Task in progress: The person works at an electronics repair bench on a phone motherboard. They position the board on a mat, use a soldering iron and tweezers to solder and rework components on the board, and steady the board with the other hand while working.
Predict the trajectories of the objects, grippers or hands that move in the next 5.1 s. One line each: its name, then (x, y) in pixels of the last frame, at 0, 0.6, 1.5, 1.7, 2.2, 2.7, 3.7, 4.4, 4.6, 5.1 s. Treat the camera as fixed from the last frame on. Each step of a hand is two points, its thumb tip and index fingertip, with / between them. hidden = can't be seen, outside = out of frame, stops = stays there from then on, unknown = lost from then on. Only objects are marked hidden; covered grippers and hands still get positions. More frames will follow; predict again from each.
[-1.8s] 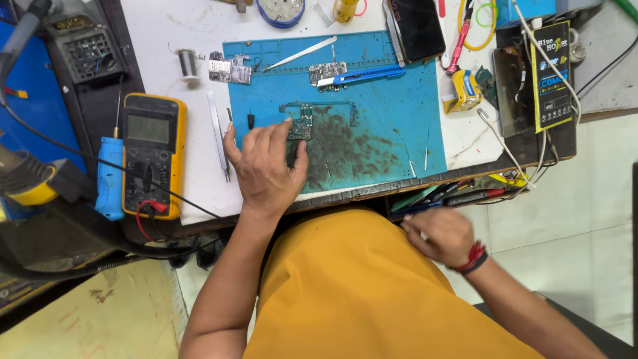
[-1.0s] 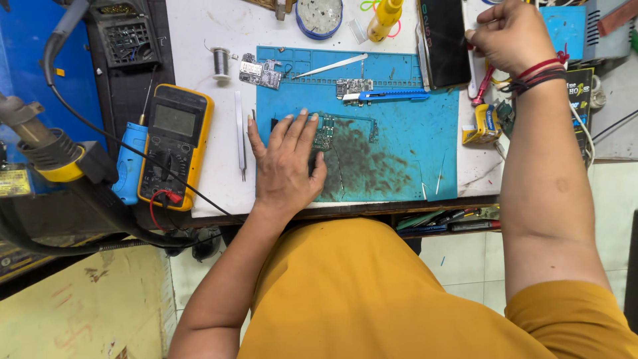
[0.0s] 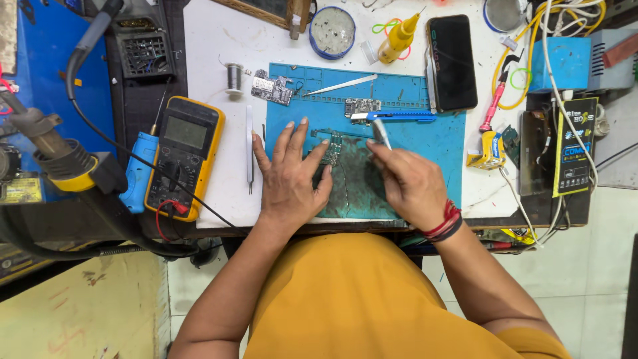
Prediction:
red and white toothbrush: (393, 160) (381, 172) (376, 175) (376, 173) (378, 169) (384, 172) (382, 169) (403, 180) (401, 188) (374, 179)
left hand: (328, 170)/(324, 145) (331, 171)/(324, 150) (333, 173)/(330, 154) (334, 173)/(330, 155) (333, 173)/(330, 154) (334, 177)/(330, 155) (334, 177)/(331, 154) (336, 169)/(331, 139) (332, 169)/(320, 132) (334, 173)/(327, 140)
right hand: (387, 168)/(369, 145) (374, 171)/(375, 153) (367, 180)/(344, 164) (365, 175)/(345, 160) (366, 175)/(347, 163) (368, 173)/(355, 160) (357, 169)/(346, 162) (381, 165)/(378, 157) (379, 177)/(376, 167) (351, 171)/(341, 161)

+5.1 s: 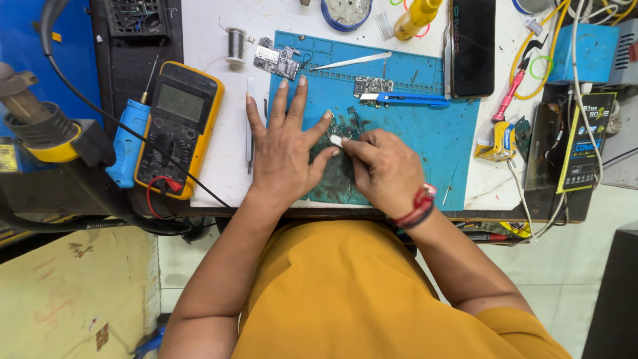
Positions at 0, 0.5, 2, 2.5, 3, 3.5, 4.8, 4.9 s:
red and white toothbrush: (383, 166) (385, 169) (379, 159) (410, 138) (418, 140) (414, 148) stops
yellow squeeze bottle: (418, 17) (418, 17) (418, 17) (418, 17) (418, 17) (382, 17) (273, 102) (238, 65)
left hand: (335, 155)/(330, 120) (335, 156)/(331, 122) (332, 156)/(331, 119) (340, 155)/(323, 110) (369, 111)/(354, 51) (392, 37)/outside (276, 114)/(269, 85) (255, 75)/(234, 47)
right hand: (353, 154)/(344, 143) (350, 152)/(343, 146) (344, 151)/(335, 145) (405, 111)/(406, 100) (413, 116)/(415, 101) (410, 125)/(409, 110) stops

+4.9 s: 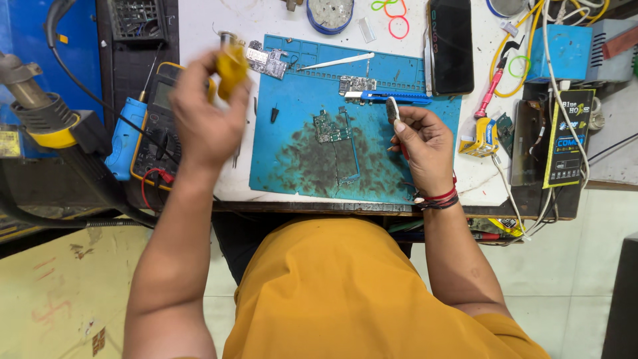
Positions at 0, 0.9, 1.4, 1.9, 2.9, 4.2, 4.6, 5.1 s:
green phone motherboard: (333, 128) (333, 128) (337, 129) (340, 132) (335, 129) (324, 133) (323, 139) (323, 140)
red and white toothbrush: (404, 148) (390, 162) (383, 156) (383, 164) (385, 135) (369, 133) (371, 135) (374, 133)
yellow squeeze bottle: (231, 68) (192, 25) stops
left hand: (248, 78)/(227, 51) (301, 136)/(309, 109) (317, 152)/(328, 129) (320, 151)/(331, 129) (334, 153)/(330, 117) (334, 158)/(332, 118) stops
right hand: (398, 124)/(398, 112) (366, 147)/(361, 136) (348, 151)/(336, 143) (351, 156)/(339, 148) (352, 146)/(342, 142) (336, 143)/(331, 136) (337, 145)/(331, 140) (339, 141)/(335, 134)

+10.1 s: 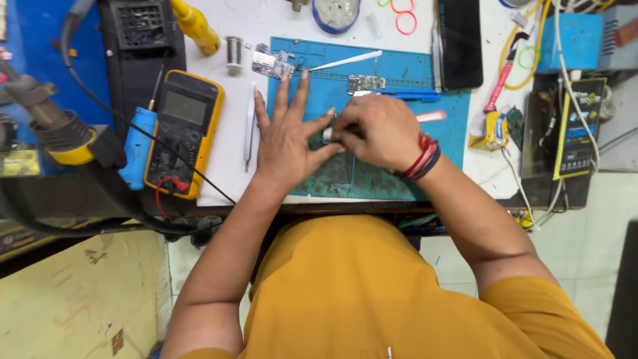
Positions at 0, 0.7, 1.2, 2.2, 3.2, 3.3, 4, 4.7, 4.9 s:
green phone motherboard: (330, 131) (331, 131) (340, 133) (344, 139) (339, 132) stops
red and white toothbrush: (385, 125) (390, 125) (441, 108) stops
silver metal tweezers: (346, 62) (346, 62) (346, 62) (346, 62) (346, 62) (346, 62) (337, 63) (351, 146) (355, 175)
left hand: (339, 155)/(335, 116) (340, 154)/(333, 116) (322, 138)/(326, 113) (330, 150)/(332, 135) (308, 201)/(307, 145) (313, 182)/(304, 141) (323, 149)/(326, 145) (326, 151)/(309, 126) (331, 173)/(326, 158)
right hand: (342, 140)/(341, 135) (345, 137)/(345, 132) (383, 130)/(382, 120) (337, 171)/(334, 156) (337, 210)/(317, 201) (339, 197)/(328, 185) (337, 68)/(334, 58) (337, 114)/(336, 106) (343, 170)/(340, 165)

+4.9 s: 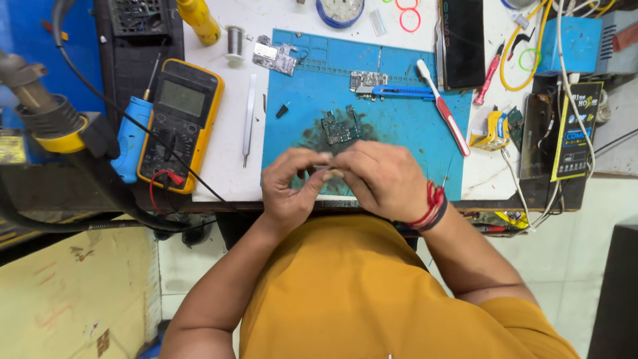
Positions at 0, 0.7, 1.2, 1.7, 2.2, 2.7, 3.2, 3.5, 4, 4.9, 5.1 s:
silver metal tweezers: (357, 172) (389, 177) (378, 196) (381, 179) (383, 163) (357, 185) (353, 182) (408, 140) (374, 160) stops
left hand: (330, 170)/(326, 155) (277, 164)/(276, 166) (341, 198)/(337, 169) (303, 175)/(297, 160) (328, 148)/(332, 104) (319, 146)/(314, 110) (291, 135)/(289, 117) (313, 141)/(315, 117) (328, 148)/(330, 115) stops
right hand: (344, 168)/(341, 162) (372, 178)/(374, 173) (360, 195)/(358, 186) (390, 179)/(381, 175) (370, 165)/(372, 155) (345, 175)/(345, 171) (341, 177)/(343, 170) (391, 130)/(396, 122) (362, 152)/(359, 141) (356, 159)/(354, 151) (356, 158)/(354, 151)

